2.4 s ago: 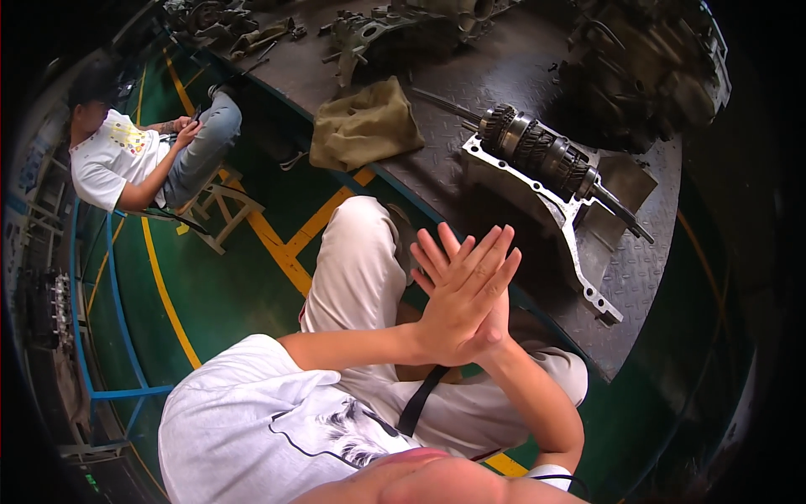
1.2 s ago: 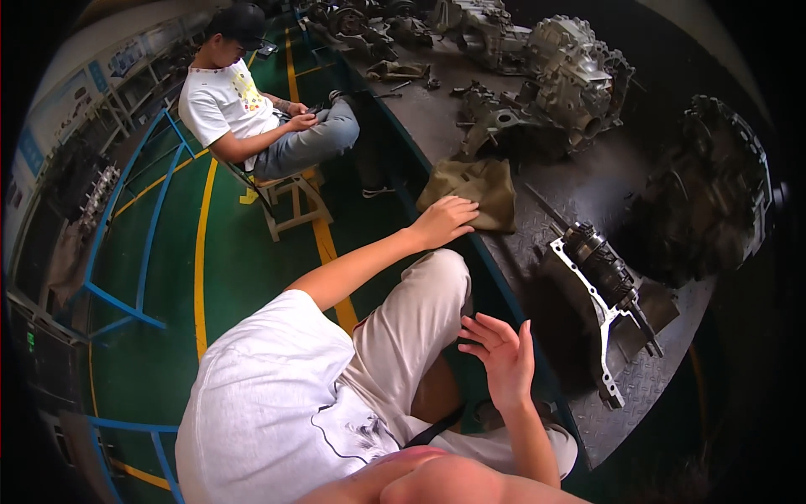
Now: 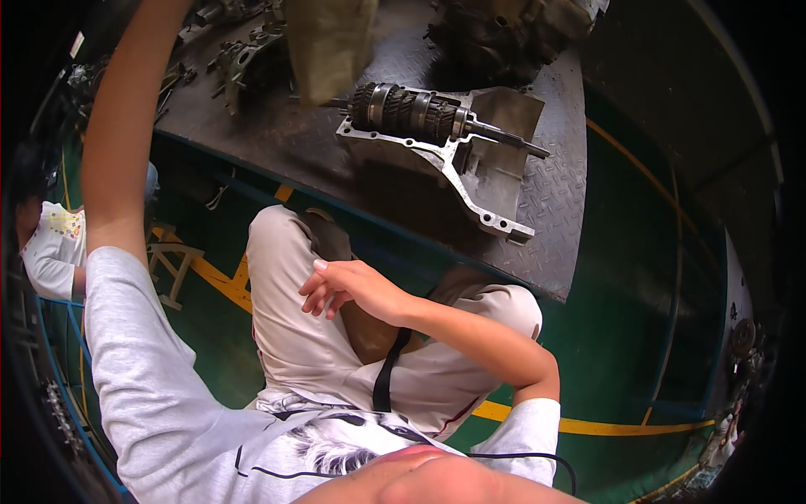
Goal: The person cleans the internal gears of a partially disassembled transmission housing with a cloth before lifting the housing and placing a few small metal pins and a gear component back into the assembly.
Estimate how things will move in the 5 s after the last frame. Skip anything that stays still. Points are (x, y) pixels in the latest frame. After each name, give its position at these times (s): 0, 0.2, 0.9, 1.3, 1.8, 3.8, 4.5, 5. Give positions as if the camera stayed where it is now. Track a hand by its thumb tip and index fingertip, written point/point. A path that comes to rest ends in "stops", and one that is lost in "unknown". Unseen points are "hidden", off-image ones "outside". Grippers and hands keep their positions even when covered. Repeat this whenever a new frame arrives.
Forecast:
olive green cloth: (330, 44) (410, 53) (393, 58) (391, 74) (398, 77) (391, 87) (396, 106) (412, 132)
left hand: outside outside outside (318, 15)/outside outside/(330, 13) (370, 39)/(377, 35) (409, 78)/(410, 76) (437, 90)/(430, 86)
right hand: (325, 257)/(309, 294) (330, 264)/(317, 296) (326, 308)/(329, 297) (336, 299)/(336, 287) (338, 293)/(339, 285) (331, 280)/(334, 272) (332, 296)/(337, 286) (344, 311)/(349, 299)

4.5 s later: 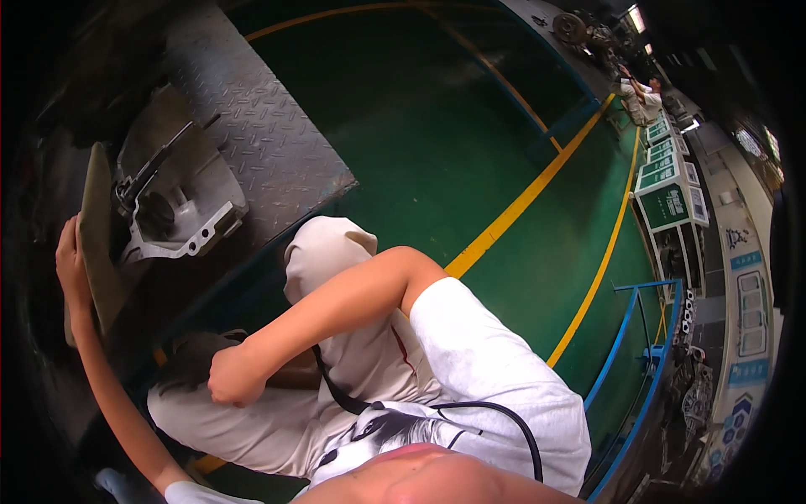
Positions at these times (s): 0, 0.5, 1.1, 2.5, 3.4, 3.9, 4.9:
olive green cloth: (98, 246) (118, 252) (113, 264) (107, 256) (109, 243) (113, 249) (111, 254)
left hand: (80, 219)/(83, 212) (92, 207)/(91, 206) (112, 195)/(106, 207) (124, 185)/(121, 199) (127, 167)/(127, 187) (122, 172)/(124, 192) (119, 179)/(119, 197)
right hand: (237, 401)/(232, 389) (256, 397)/(247, 386) (263, 386)/(251, 375) (280, 386)/(265, 377) (273, 379)/(255, 369) (277, 375)/(257, 366) (279, 372)/(262, 361)

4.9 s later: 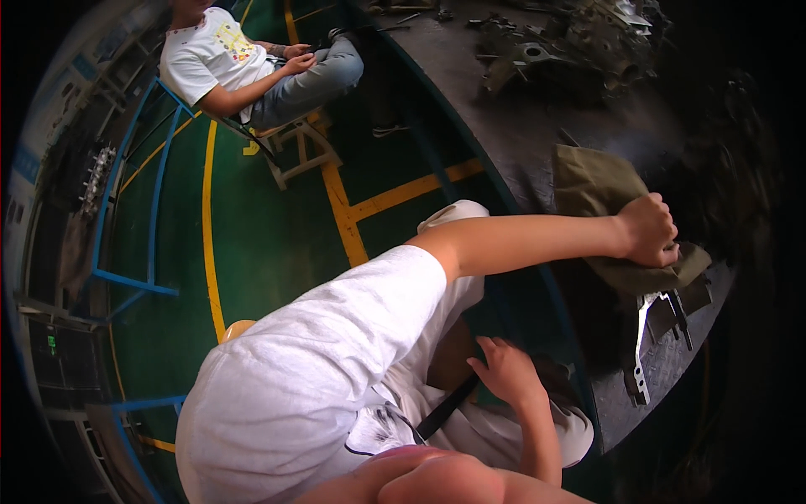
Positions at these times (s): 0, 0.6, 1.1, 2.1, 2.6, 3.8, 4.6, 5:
olive green cloth: (613, 214) (610, 217) (609, 214) (608, 213) (612, 220) (509, 22) (512, 127) (500, 144)
left hand: (672, 253)/(655, 240) (671, 254)/(656, 239) (669, 249)/(656, 233) (671, 250)/(656, 233) (671, 241)/(665, 221) outside (543, 163)/(565, 125) (545, 187)/(559, 167)
right hand: (474, 362)/(484, 344) (473, 364)/(485, 352) (466, 362)/(478, 347) (472, 359)/(483, 340) (482, 358)/(494, 343) (476, 352)/(491, 340) (503, 362)/(514, 344) (498, 431)/(509, 412)

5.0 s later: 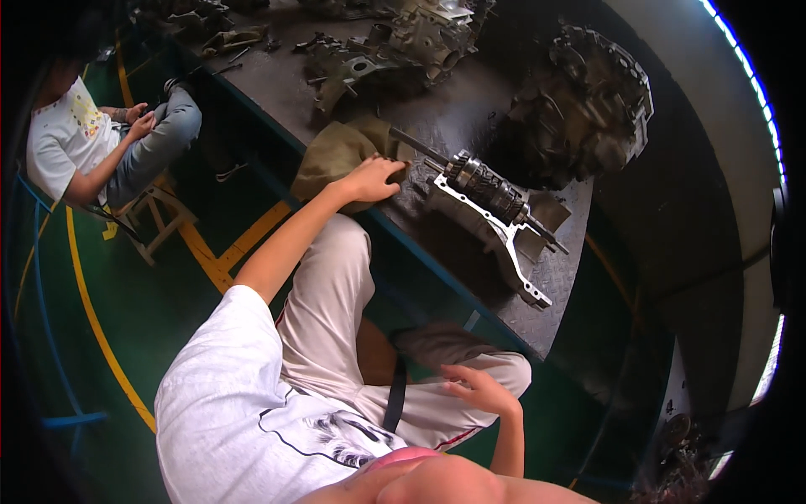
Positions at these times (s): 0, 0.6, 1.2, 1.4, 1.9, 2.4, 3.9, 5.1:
olive green cloth: (343, 156) (355, 167) stops
green-gray transmission housing half with shift rods: (355, 73) (355, 73) (355, 73) (355, 73) (355, 73) (355, 73) (355, 73) (348, 100)
left hand: (392, 180)/(399, 159) (250, 135)/(263, 132) (279, 202)/(282, 201) (291, 206)/(294, 207) (278, 230)/(279, 235) (225, 253)/(227, 263) (269, 85)/(276, 90) (319, 70)/(314, 79)
right hand: (447, 387)/(445, 369) (444, 374)/(437, 355) (434, 421)/(428, 399) (445, 417)/(441, 399) (431, 376)/(425, 365) (422, 279)/(418, 272) (406, 95)/(397, 107) (412, 105)/(395, 113)

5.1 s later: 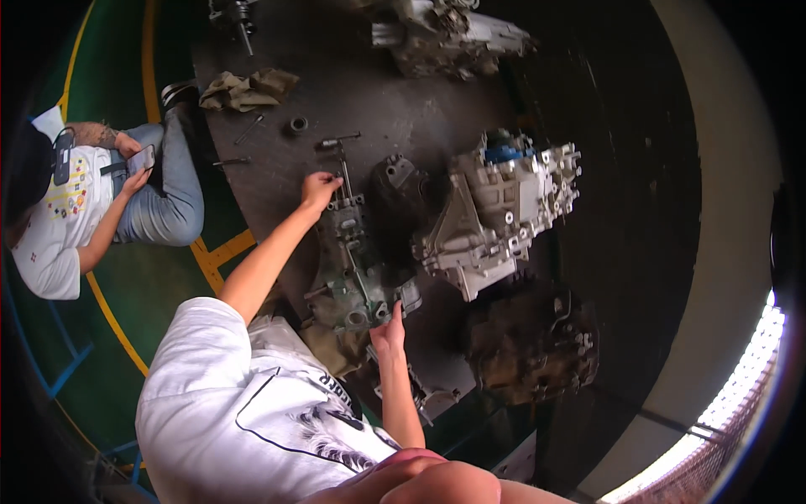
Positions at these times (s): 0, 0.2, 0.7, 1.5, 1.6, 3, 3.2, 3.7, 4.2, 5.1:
green-gray transmission housing half with shift rods: (353, 267) (351, 276) (335, 312) (424, 411) (423, 411) (425, 410) (422, 404) (420, 407) (420, 403) (443, 406)
left hand: (344, 179)/(337, 179) (327, 175)/(325, 186) (263, 197)/(277, 209) (367, 356)/(375, 358) (368, 358)/(375, 361) (377, 361)/(379, 362) (383, 378)/(383, 366) (393, 395)/(415, 378) (393, 395)/(412, 379) (324, 271)/(325, 260)
right hand: (400, 303)/(386, 295) (397, 309)/(381, 302) (383, 340)/(374, 336) (458, 422)/(453, 411) (458, 424)/(453, 413) (453, 432)/(445, 433) (456, 431)/(447, 432) (447, 431)/(436, 426) (451, 429)/(438, 429) (375, 273)/(384, 275)

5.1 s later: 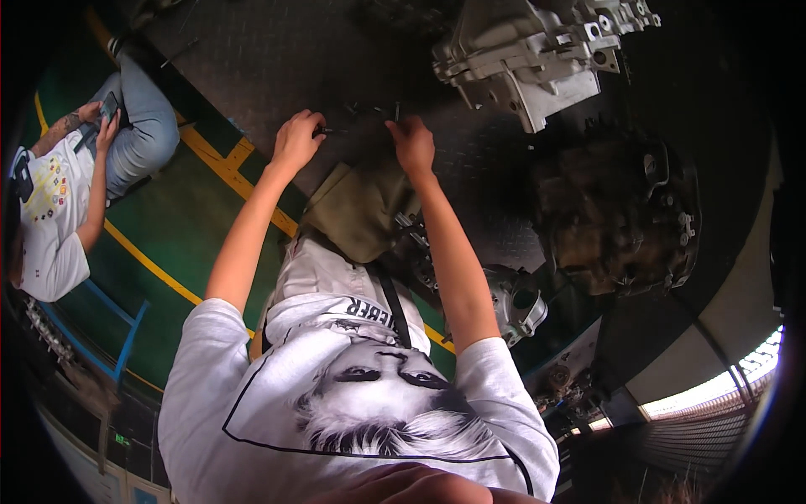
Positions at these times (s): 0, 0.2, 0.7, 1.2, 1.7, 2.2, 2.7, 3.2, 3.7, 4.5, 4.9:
small metal bolt: (326, 131) (335, 130) (329, 172) (414, 267) (448, 296) (450, 296) (448, 293) (448, 297) (444, 301) (466, 315) (459, 308)
small metal bolt: (397, 112) (404, 114) (420, 119) (525, 204) (524, 305) (518, 304) (519, 303) hidden hidden hidden hidden
left hand: (321, 137)/(319, 123) (331, 134)/(329, 125) (318, 171)/(308, 166) (404, 268)/(400, 258) (440, 299)/(439, 291) (441, 301)/(441, 293) (438, 298)/(437, 290) (438, 299)/(438, 291) (442, 306)/(440, 297) (364, 114)/(365, 96) (361, 109)/(359, 97)
right hand: (387, 126)/(402, 128) (386, 121)/(404, 120) (406, 124)/(415, 127) (498, 209)/(500, 211) (517, 306)/(519, 308) (509, 305)/(511, 306) (510, 305)/(517, 303) (490, 309)/(496, 304) (439, 309)/(442, 294) (461, 316)/(466, 314) (456, 308)/(460, 306)

